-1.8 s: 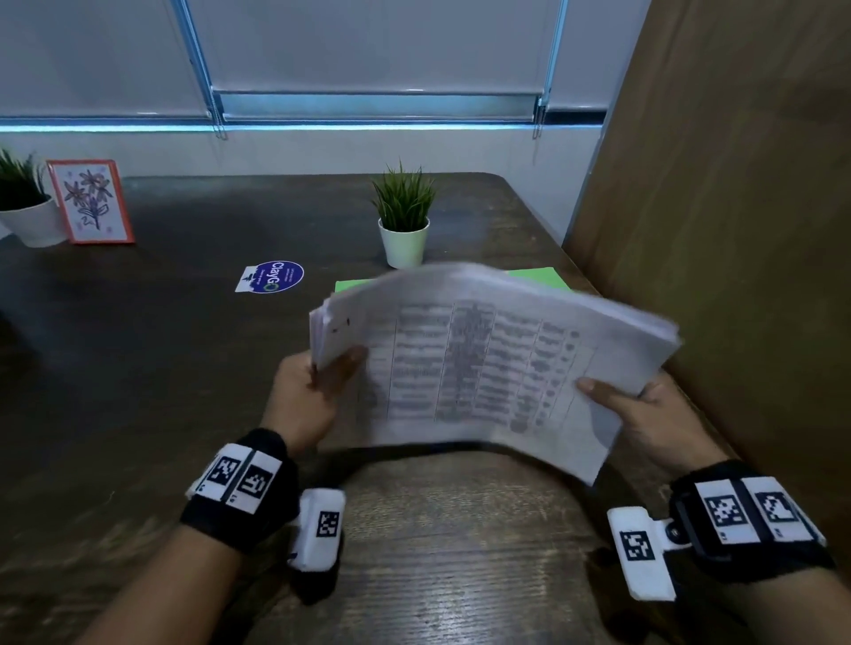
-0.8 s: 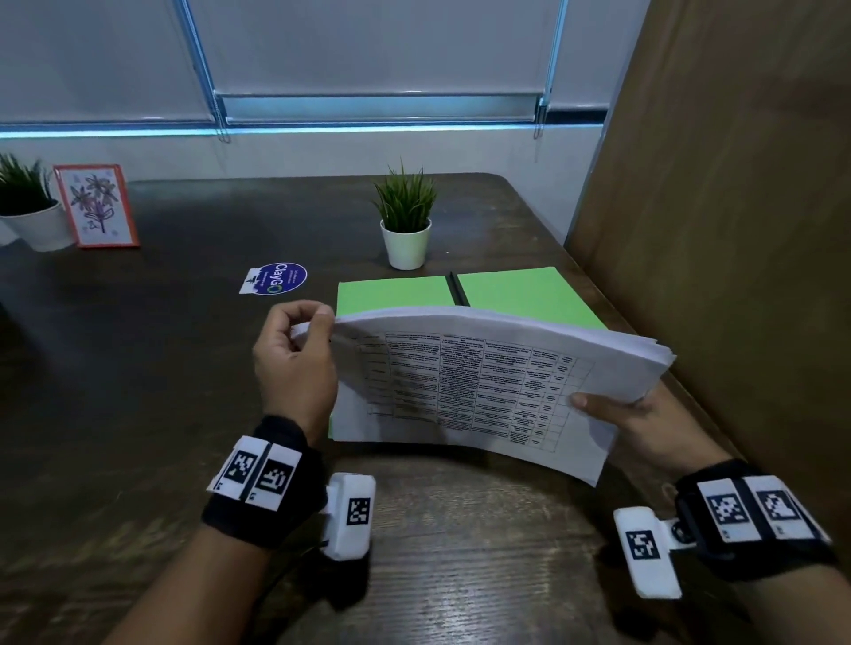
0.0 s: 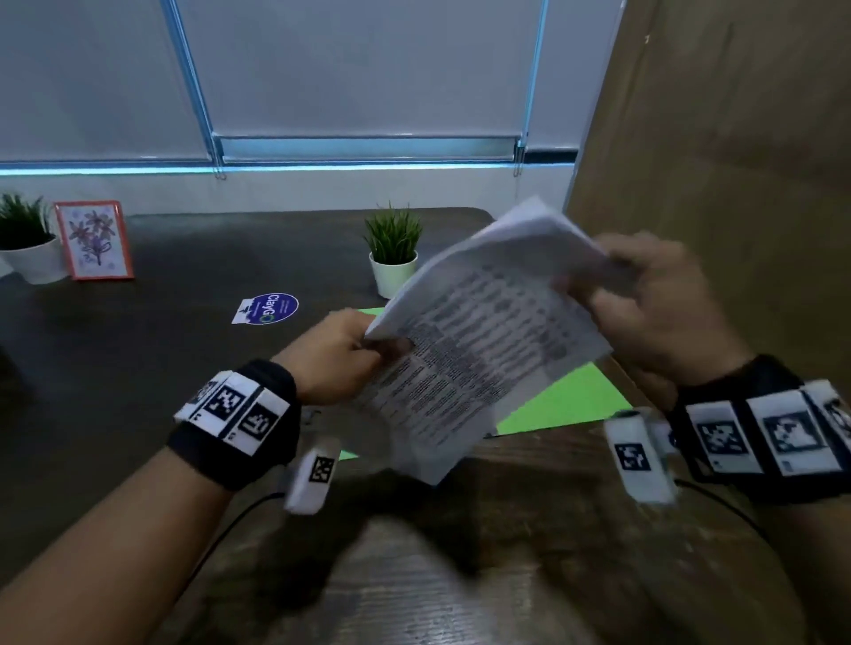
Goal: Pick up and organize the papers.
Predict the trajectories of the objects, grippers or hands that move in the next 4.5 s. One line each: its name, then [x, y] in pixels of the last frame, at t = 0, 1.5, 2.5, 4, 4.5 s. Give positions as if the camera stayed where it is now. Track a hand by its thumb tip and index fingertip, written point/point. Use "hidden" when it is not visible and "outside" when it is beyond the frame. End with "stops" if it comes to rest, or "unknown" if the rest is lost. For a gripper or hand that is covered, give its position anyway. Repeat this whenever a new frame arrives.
stack of printed papers: [479, 339] [393, 333] [469, 357] [465, 359] [451, 308]
left hand: [404, 345]/[404, 365] [358, 391]/[359, 419] [340, 367]/[357, 374] [368, 388]/[372, 377] [315, 358]/[345, 346]
right hand: [568, 276]/[574, 277] [472, 450]/[465, 438] [519, 307]/[555, 219] [549, 405]/[553, 397] [486, 348]/[480, 325]

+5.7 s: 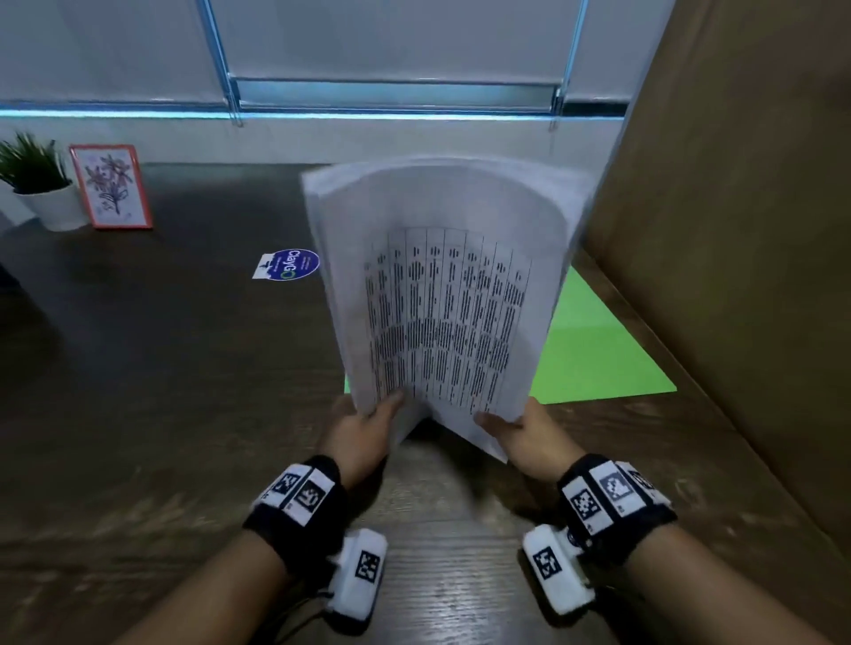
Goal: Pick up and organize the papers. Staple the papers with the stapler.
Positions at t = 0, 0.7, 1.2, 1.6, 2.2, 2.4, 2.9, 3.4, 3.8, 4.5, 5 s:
stack of printed papers: [443, 306] [206, 194] [305, 226] [400, 258] [447, 272] [459, 298] [460, 315] [478, 333] [448, 291] [437, 302] [433, 301]
blue and white stapler: hidden [396, 337] [439, 338] [555, 422] [573, 455] [575, 451] [573, 460] [558, 482] [538, 489] stops
left hand: [401, 384]/[398, 403] [216, 297]/[219, 303] [280, 320]/[282, 345] [355, 354]/[364, 349] [402, 353]/[399, 355] [412, 373]/[406, 360] [407, 380]/[387, 400] [415, 385]/[376, 407] [392, 363]/[391, 381] [388, 363]/[374, 385] [382, 365]/[385, 377]
right hand: [473, 408]/[466, 383] [415, 328]/[414, 332] [424, 351]/[442, 355] [552, 368]/[534, 421] [566, 397]/[532, 442] [573, 390]/[531, 430] [566, 403]/[523, 432] [527, 434]/[518, 464] [518, 434]/[497, 456] [536, 420]/[499, 467] [530, 427]/[495, 464]

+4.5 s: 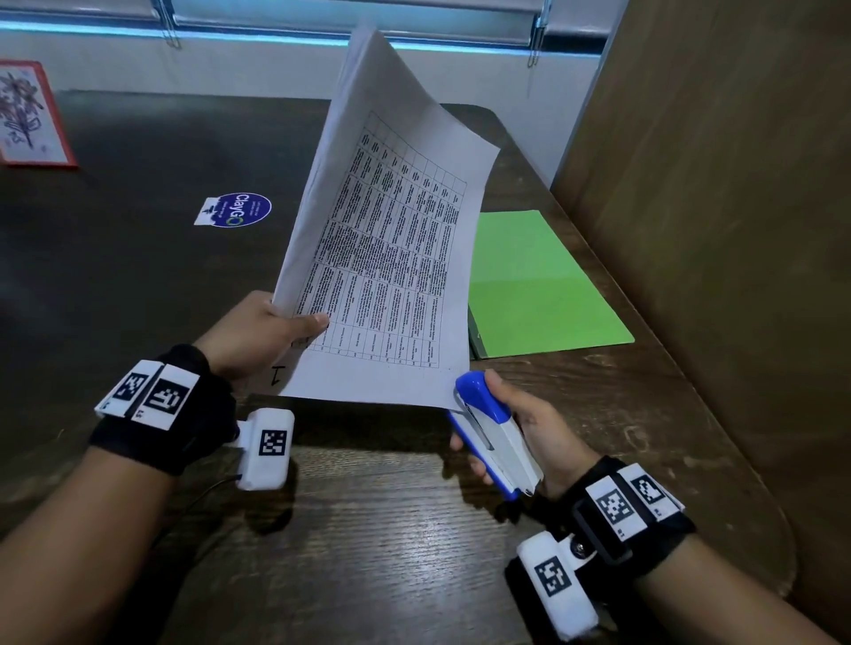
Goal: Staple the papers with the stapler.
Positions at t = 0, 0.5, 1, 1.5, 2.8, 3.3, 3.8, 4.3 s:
stack of printed papers: [386, 246] [381, 245] [382, 245] [382, 246] [388, 334] [388, 338] [381, 332] [380, 331]
blue and white stapler: [493, 436] [490, 438] [489, 439] [488, 441] [470, 471] [466, 488] [465, 460] [492, 464]
left hand: [331, 313]/[318, 338] [325, 315]/[330, 328] [326, 315]/[331, 328] [326, 317]/[330, 330] [450, 389]/[458, 457] [460, 410]/[455, 454] [423, 383]/[455, 441] [429, 408]/[442, 418]
right hand: [486, 371]/[448, 419] [479, 379]/[445, 416] [479, 382]/[448, 420] [476, 382]/[446, 422] [444, 394]/[430, 430] [434, 417]/[426, 451] [444, 392]/[426, 447] [453, 398]/[462, 440]

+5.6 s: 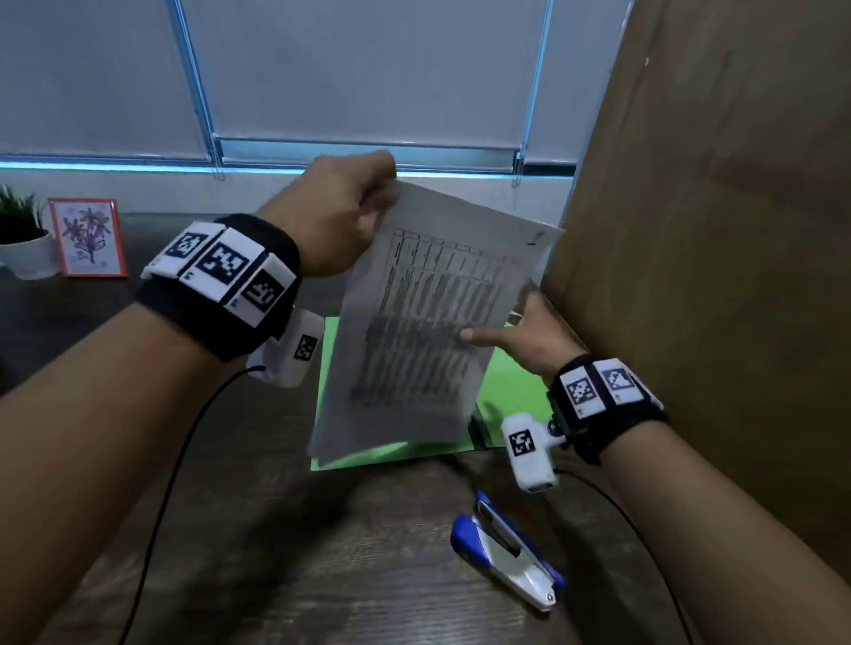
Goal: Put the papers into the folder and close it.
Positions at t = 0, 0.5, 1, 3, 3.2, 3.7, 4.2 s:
stack of printed papers: [425, 326] [412, 322] [409, 333] [506, 330] [507, 331] [504, 330] [503, 314]
left hand: [386, 184]/[379, 195] [371, 317]/[369, 316] [372, 368]/[373, 372] [469, 370]/[470, 377] stops
right hand: [456, 331]/[498, 296] [468, 321]/[460, 311] [455, 368]/[445, 360] [540, 363]/[546, 364] [545, 357]/[558, 360] [554, 362]/[551, 359] [546, 364]/[547, 355]

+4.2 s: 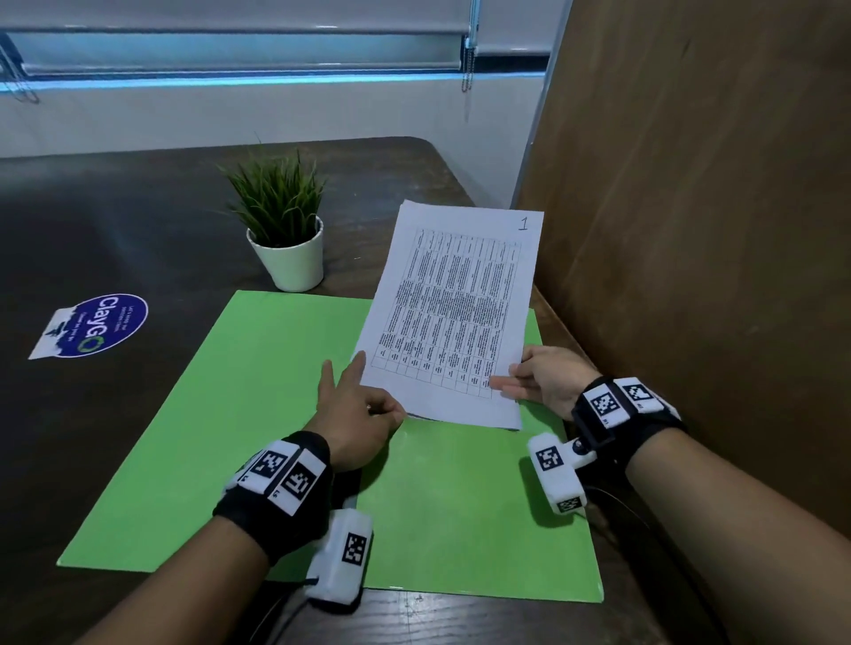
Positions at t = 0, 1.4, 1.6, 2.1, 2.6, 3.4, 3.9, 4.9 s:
stack of printed papers: [449, 310] [437, 331] [471, 344] [455, 357] [446, 371] [440, 388] [443, 397] [359, 414]
green pocket folder: [395, 455] [395, 455] [395, 455] [395, 455] [395, 455] [395, 455] [395, 455] [327, 498]
left hand: [403, 412]/[408, 423] [374, 426]/[390, 443] [362, 433]/[383, 446] [378, 424]/[389, 438] [379, 425]/[389, 443] [382, 427]/[388, 442] [378, 430]/[386, 449] [361, 453]/[324, 421]
right hand: [516, 371]/[517, 363] [489, 405]/[485, 390] [544, 398]/[537, 387] [522, 377]/[529, 387] [428, 297]/[444, 294] [435, 312]/[447, 321] [446, 324]/[455, 333] [485, 448]/[509, 430]

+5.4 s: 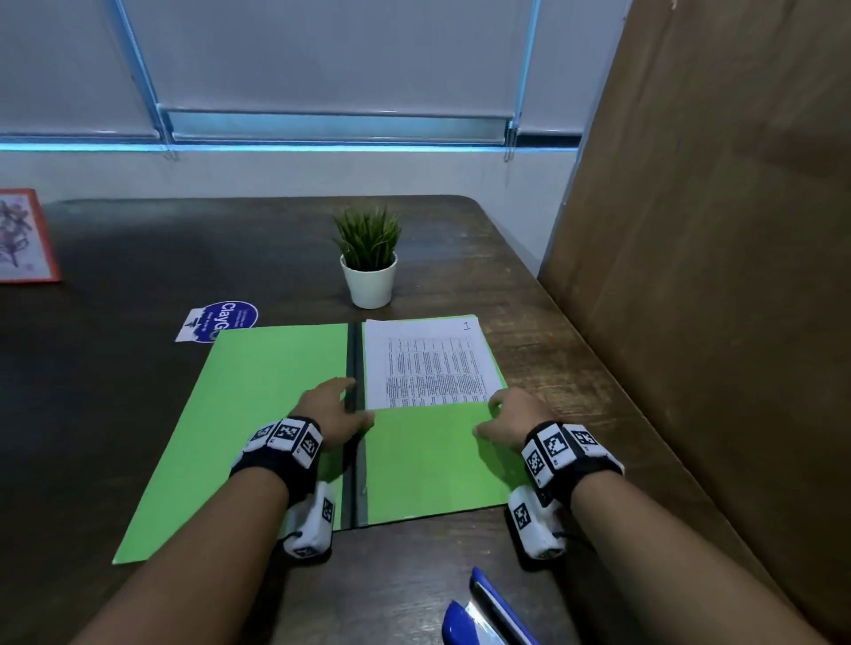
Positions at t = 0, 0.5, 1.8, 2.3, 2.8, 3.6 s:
green pocket folder: [366, 428] [352, 425] [435, 421] [419, 406] [423, 438] [414, 405]
blue and white stapler: [485, 621] [485, 621] [485, 621] [485, 621] [511, 633] [448, 411]
left hand: [370, 413]/[349, 382] [196, 441]/[161, 471] [418, 522]/[399, 446] [389, 487]/[392, 435] outside/[510, 621] [400, 501]/[385, 439]
right hand: [480, 430]/[494, 416] [475, 444]/[501, 438] [490, 438]/[501, 414] [472, 456]/[482, 420] [474, 510]/[487, 507] [447, 430]/[465, 430]

